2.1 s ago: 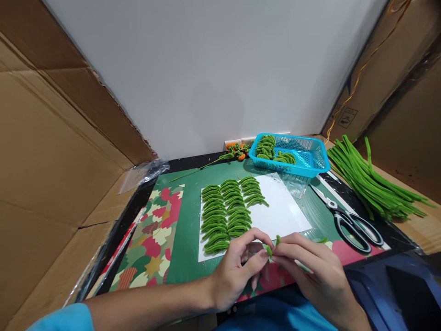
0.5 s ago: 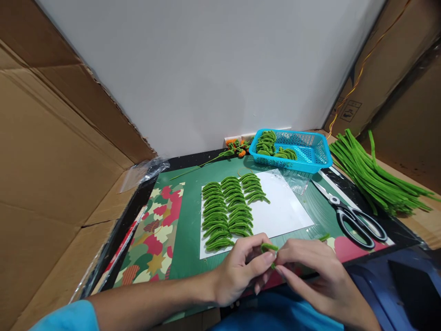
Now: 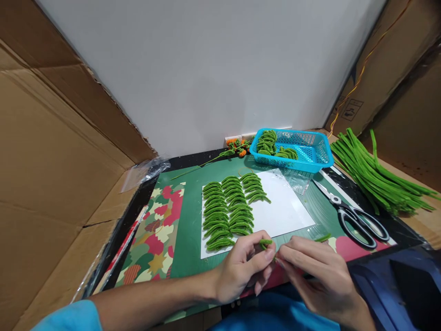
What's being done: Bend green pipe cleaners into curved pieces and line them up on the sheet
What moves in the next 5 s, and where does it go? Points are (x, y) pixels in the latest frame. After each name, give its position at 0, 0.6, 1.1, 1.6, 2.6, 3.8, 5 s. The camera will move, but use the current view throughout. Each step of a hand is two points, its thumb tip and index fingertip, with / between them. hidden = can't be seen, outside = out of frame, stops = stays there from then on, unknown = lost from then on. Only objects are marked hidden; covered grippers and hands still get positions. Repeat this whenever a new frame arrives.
left hand: (278, 248)/(270, 260) (275, 237)/(269, 246) (277, 241)/(270, 252) (285, 256)/(277, 266) (281, 246)/(272, 257) (269, 236)/(269, 235) (271, 239)/(258, 259)
right hand: (284, 258)/(274, 265) (281, 244)/(270, 246) (283, 249)/(277, 254) (287, 247)/(275, 238) (288, 250)/(280, 254) (285, 251)/(277, 258) (281, 251)/(274, 261)

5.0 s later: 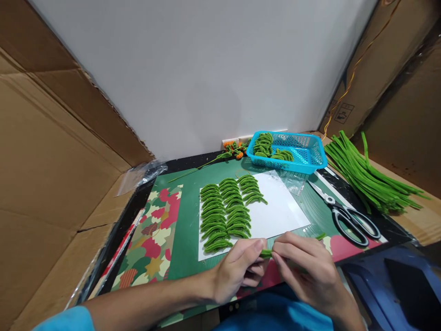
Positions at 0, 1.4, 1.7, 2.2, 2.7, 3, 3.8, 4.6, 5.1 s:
short green pipe cleaner piece: (267, 253) (273, 247) (273, 248) (274, 244) (272, 240) (270, 239) (270, 240) (271, 250) (274, 238)
left hand: (267, 240)/(256, 260) (269, 243)/(260, 258) (272, 244)/(264, 257) (272, 246)/(272, 250) (270, 242)/(272, 245) (270, 241)/(271, 242) (273, 235)/(266, 242) (265, 259)/(267, 271) (278, 236)/(268, 244)
right hand: (277, 251)/(271, 262) (281, 251)/(274, 245) (284, 247)/(278, 249) (281, 245)/(280, 255) (277, 244)/(274, 250) (276, 245)/(273, 252) (286, 246)/(273, 239) (273, 247)/(275, 265) (281, 248)/(267, 243)

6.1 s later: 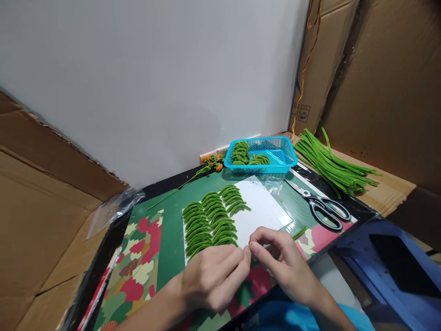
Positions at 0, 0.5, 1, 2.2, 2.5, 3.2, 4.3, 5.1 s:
short green pipe cleaner piece: (249, 250) (249, 248) (247, 241) (250, 247) (249, 251) (252, 239) (255, 237) (260, 242)
left hand: (244, 269)/(256, 260) (246, 268)/(250, 268) (255, 241)/(249, 252) (252, 241)/(244, 251) (254, 248)/(241, 253) (248, 243)/(248, 253) (247, 248)/(251, 261) (250, 251)/(251, 267)
right hand: (249, 243)/(251, 257) (246, 238)/(251, 259) (263, 245)/(252, 250) (261, 249)/(251, 255) (258, 254)/(253, 262) (262, 239)/(258, 249) (258, 244)/(254, 243) (261, 243)/(260, 256)

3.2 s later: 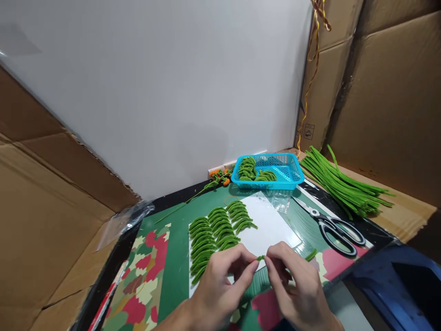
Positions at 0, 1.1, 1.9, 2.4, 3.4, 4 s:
left hand: (256, 262)/(256, 273) (255, 267)/(259, 282) (258, 271)/(259, 289) (259, 270)/(263, 284) (258, 263)/(260, 262) outside
right hand: (270, 259)/(266, 269) (266, 263)/(262, 262) (269, 263)/(268, 278) (272, 263)/(270, 274) (352, 217)/(348, 213) (348, 217)/(348, 205)

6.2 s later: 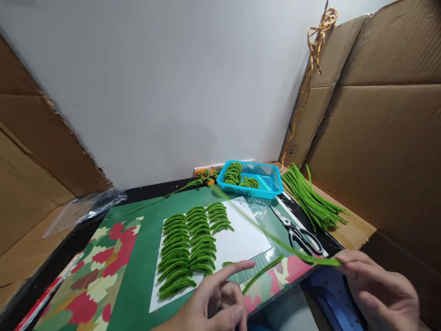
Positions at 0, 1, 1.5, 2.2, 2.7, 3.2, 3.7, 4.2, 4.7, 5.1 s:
long green pipe cleaner: (274, 239) (232, 255) (216, 280) (237, 274) (245, 274) (244, 279) (237, 289) (238, 287) (240, 281) (241, 278)
left hand: (240, 313)/(251, 263) (223, 244)/(236, 265) (189, 231)/(193, 283) (237, 260)/(219, 292) (241, 276)/(228, 313) (240, 279)/(224, 316) (241, 272)/(247, 303) (241, 278)/(250, 308) (228, 264)/(233, 295) (223, 263)/(224, 301)
right hand: (351, 289)/(338, 271) (299, 258)/(291, 260) (259, 262)/(261, 259) (244, 263)/(246, 269) (251, 260)/(247, 264) (250, 258)/(247, 265) (249, 263)/(243, 268) (246, 260)/(236, 274) (266, 249)/(251, 256) (266, 248)/(253, 254)

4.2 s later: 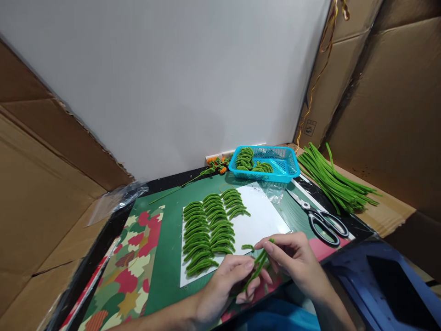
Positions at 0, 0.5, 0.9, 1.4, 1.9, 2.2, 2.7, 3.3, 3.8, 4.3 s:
long green pipe cleaner: (256, 268) (258, 262) (259, 259) (261, 257) (262, 255) (264, 253) (264, 253) (268, 255) (272, 251) (272, 251)
left hand: (259, 260)/(269, 286) (245, 246)/(252, 273) (239, 246)/(243, 278) (243, 246)/(254, 283) (248, 247)/(249, 280) (254, 253)/(249, 278) (252, 254)/(248, 281) (255, 256)/(252, 284) (252, 253)/(250, 282) (253, 258)/(250, 286)
right hand: (263, 243)/(253, 256) (283, 232)/(267, 239) (283, 231)/(270, 236) (284, 230)/(273, 235) (284, 229)/(274, 236) (286, 229)/(276, 234) (286, 228)/(275, 235) (290, 228)/(279, 234) (298, 225)/(288, 230) (298, 224)/(287, 231)

